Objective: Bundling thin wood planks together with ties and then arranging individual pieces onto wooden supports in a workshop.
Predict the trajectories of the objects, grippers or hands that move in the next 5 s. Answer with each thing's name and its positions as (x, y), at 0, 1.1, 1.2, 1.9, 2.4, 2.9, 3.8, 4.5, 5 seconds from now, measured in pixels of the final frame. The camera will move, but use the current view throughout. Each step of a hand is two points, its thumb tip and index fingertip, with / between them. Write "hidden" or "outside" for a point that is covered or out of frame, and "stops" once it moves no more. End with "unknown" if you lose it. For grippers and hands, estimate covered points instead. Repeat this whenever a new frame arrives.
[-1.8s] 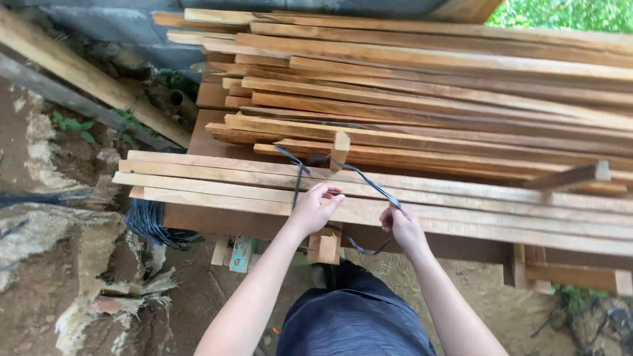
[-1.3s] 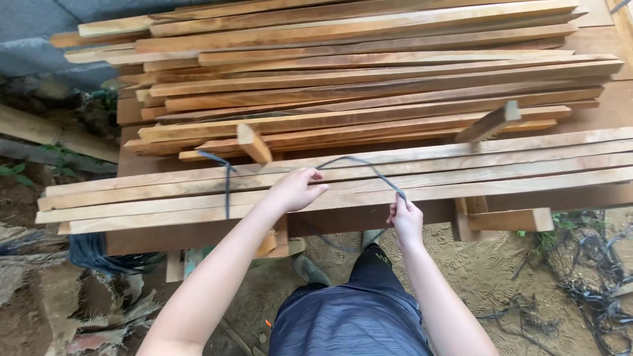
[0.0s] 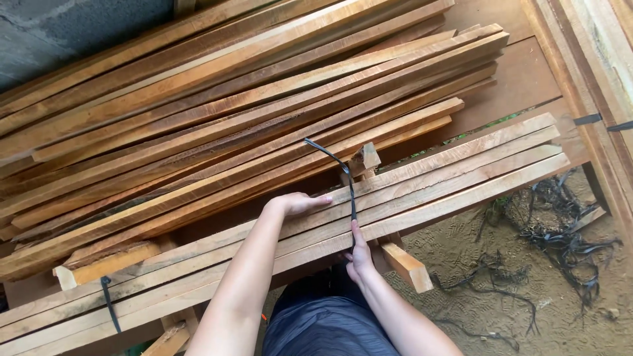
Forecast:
black plastic tie strap: (353, 206) (359, 205) (356, 207) (359, 216) (349, 222) (344, 241) hidden hidden hidden
left hand: (334, 202)/(314, 210) (342, 206)/(327, 198) (338, 215)/(325, 200) (339, 215)/(328, 193) (321, 264)/(325, 216) (332, 265)/(327, 218) (312, 210)/(312, 202) (307, 197)/(294, 204) (294, 201)/(294, 202)
right hand: (355, 216)/(346, 229) (367, 214)/(356, 216) (369, 213)/(355, 212) (371, 216)/(354, 218) (334, 239)/(336, 238) (354, 252)/(345, 244) (338, 253)/(333, 255) (330, 249)/(326, 248) (331, 255)/(325, 253)

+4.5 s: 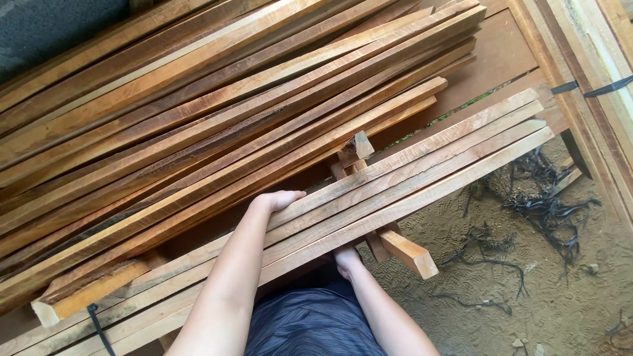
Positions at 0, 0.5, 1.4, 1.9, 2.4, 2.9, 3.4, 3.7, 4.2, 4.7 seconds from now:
black plastic tie strap: hidden hidden (343, 263) (328, 191) (316, 188) (318, 192) (315, 188) (313, 193) (310, 198) (311, 191)
left hand: (307, 195)/(294, 202) (293, 199)/(293, 200) (316, 188)/(314, 181) (314, 184)/(311, 176) (304, 168)/(312, 170) (315, 182)/(319, 190) (316, 189)/(317, 193) (310, 191)/(312, 194) (311, 185)/(312, 192) (306, 173)/(313, 187)
right hand: (334, 243)/(329, 241) (334, 247)/(328, 246) (357, 266)/(336, 253) (323, 202)/(318, 206) (313, 194)/(309, 197) (321, 183)/(313, 191) (315, 200)/(317, 192) (320, 197)/(315, 192) (311, 205)/(307, 212) (310, 192)/(308, 196)

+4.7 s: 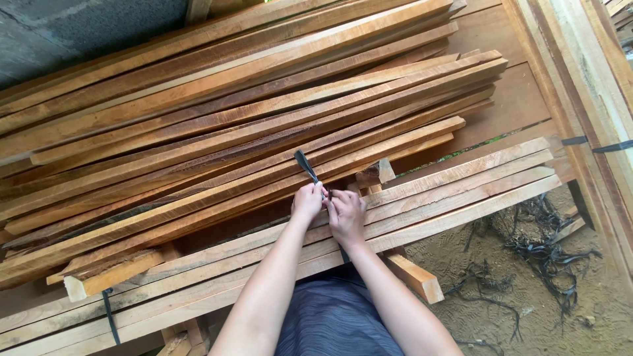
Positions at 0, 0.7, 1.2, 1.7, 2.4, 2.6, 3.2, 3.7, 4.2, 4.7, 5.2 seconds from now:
black plastic tie strap: (325, 200) (325, 210) (323, 210) (322, 206) (325, 211) (323, 205) (325, 209) (328, 213) (325, 212) (326, 206) (327, 207)
left hand: (321, 182)/(327, 196) (318, 179)/(323, 191) (323, 196)/(322, 208) (314, 186)/(321, 194) (324, 192)/(318, 211) (317, 204)/(309, 217) (320, 218)/(321, 210) (326, 265)/(315, 207) (329, 202)/(329, 208) (324, 194)/(331, 203) (324, 186)/(331, 195)
right hand: (326, 201)/(324, 204) (324, 223)/(326, 227) (324, 220)/(327, 222) (322, 217)/(323, 222) (325, 223)/(327, 224) (323, 217)/(329, 220) (326, 219)/(326, 221) (327, 220)/(329, 228) (323, 219)/(326, 219) (325, 217)/(323, 212) (326, 217)/(329, 222)

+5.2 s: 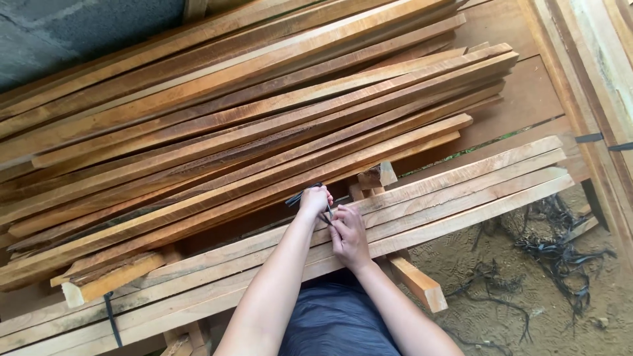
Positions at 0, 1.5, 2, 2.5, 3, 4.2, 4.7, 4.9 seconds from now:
left hand: (325, 188)/(332, 197) (327, 193)/(332, 201) (316, 187)/(324, 194) (322, 200)/(324, 199) (312, 203)/(314, 203) (335, 206)/(333, 205) stops
right hand: (327, 223)/(331, 228) (326, 225)/(327, 228) (326, 218)/(322, 220) (318, 217)/(321, 214) (330, 207)/(323, 210) (329, 216)/(329, 203) (334, 210)/(332, 206) (335, 212)/(331, 199)

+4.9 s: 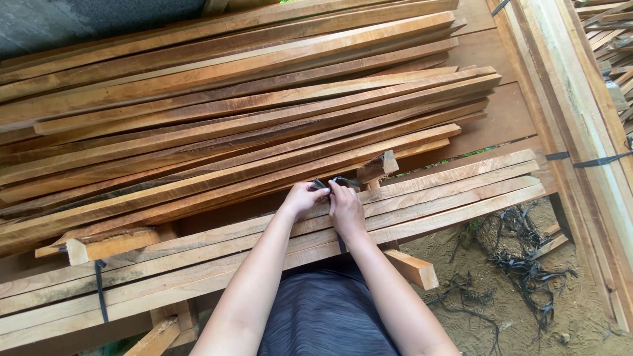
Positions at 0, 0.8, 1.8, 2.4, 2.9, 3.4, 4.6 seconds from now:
black plastic tie strap: (330, 193) (329, 198) (324, 199) (325, 197) (329, 204) (330, 208) (334, 208)
left hand: (330, 194)/(328, 194) (329, 192)/(326, 192) (320, 180)/(322, 185) (324, 178)/(323, 179) (327, 198)/(327, 199) (324, 197)/(325, 200) (305, 235)/(290, 204)
right hand: (333, 197)/(330, 184) (332, 198)/(332, 196) (328, 217)/(333, 223) (322, 197)/(329, 182) (321, 176)/(318, 184) (315, 175)/(315, 185) (355, 244)/(349, 259)

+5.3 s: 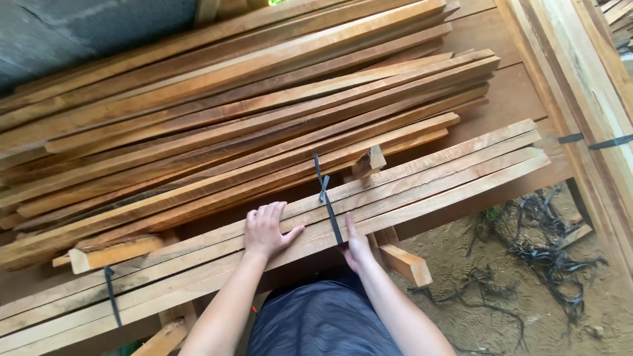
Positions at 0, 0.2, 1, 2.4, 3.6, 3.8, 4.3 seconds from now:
black plastic tie strap: (326, 199) (326, 199) (306, 178) (344, 251) (358, 259) (356, 258) (359, 263)
bundle of pale thin wood planks: (239, 250) (241, 251) (235, 245) (238, 277) (258, 286) (256, 285) (251, 286)
left hand: (302, 228)/(285, 202) (300, 226)/(283, 201) (174, 260)/(197, 269) (213, 307)/(229, 289) (384, 208)/(372, 219) (386, 213)/(367, 220) (379, 218)/(368, 228)
right hand: (346, 207)/(351, 222) (351, 208)/(336, 235) (238, 233)/(259, 217) (261, 291)/(251, 251) (387, 217)/(361, 225) (389, 220)/(362, 223) (391, 240)/(352, 241)

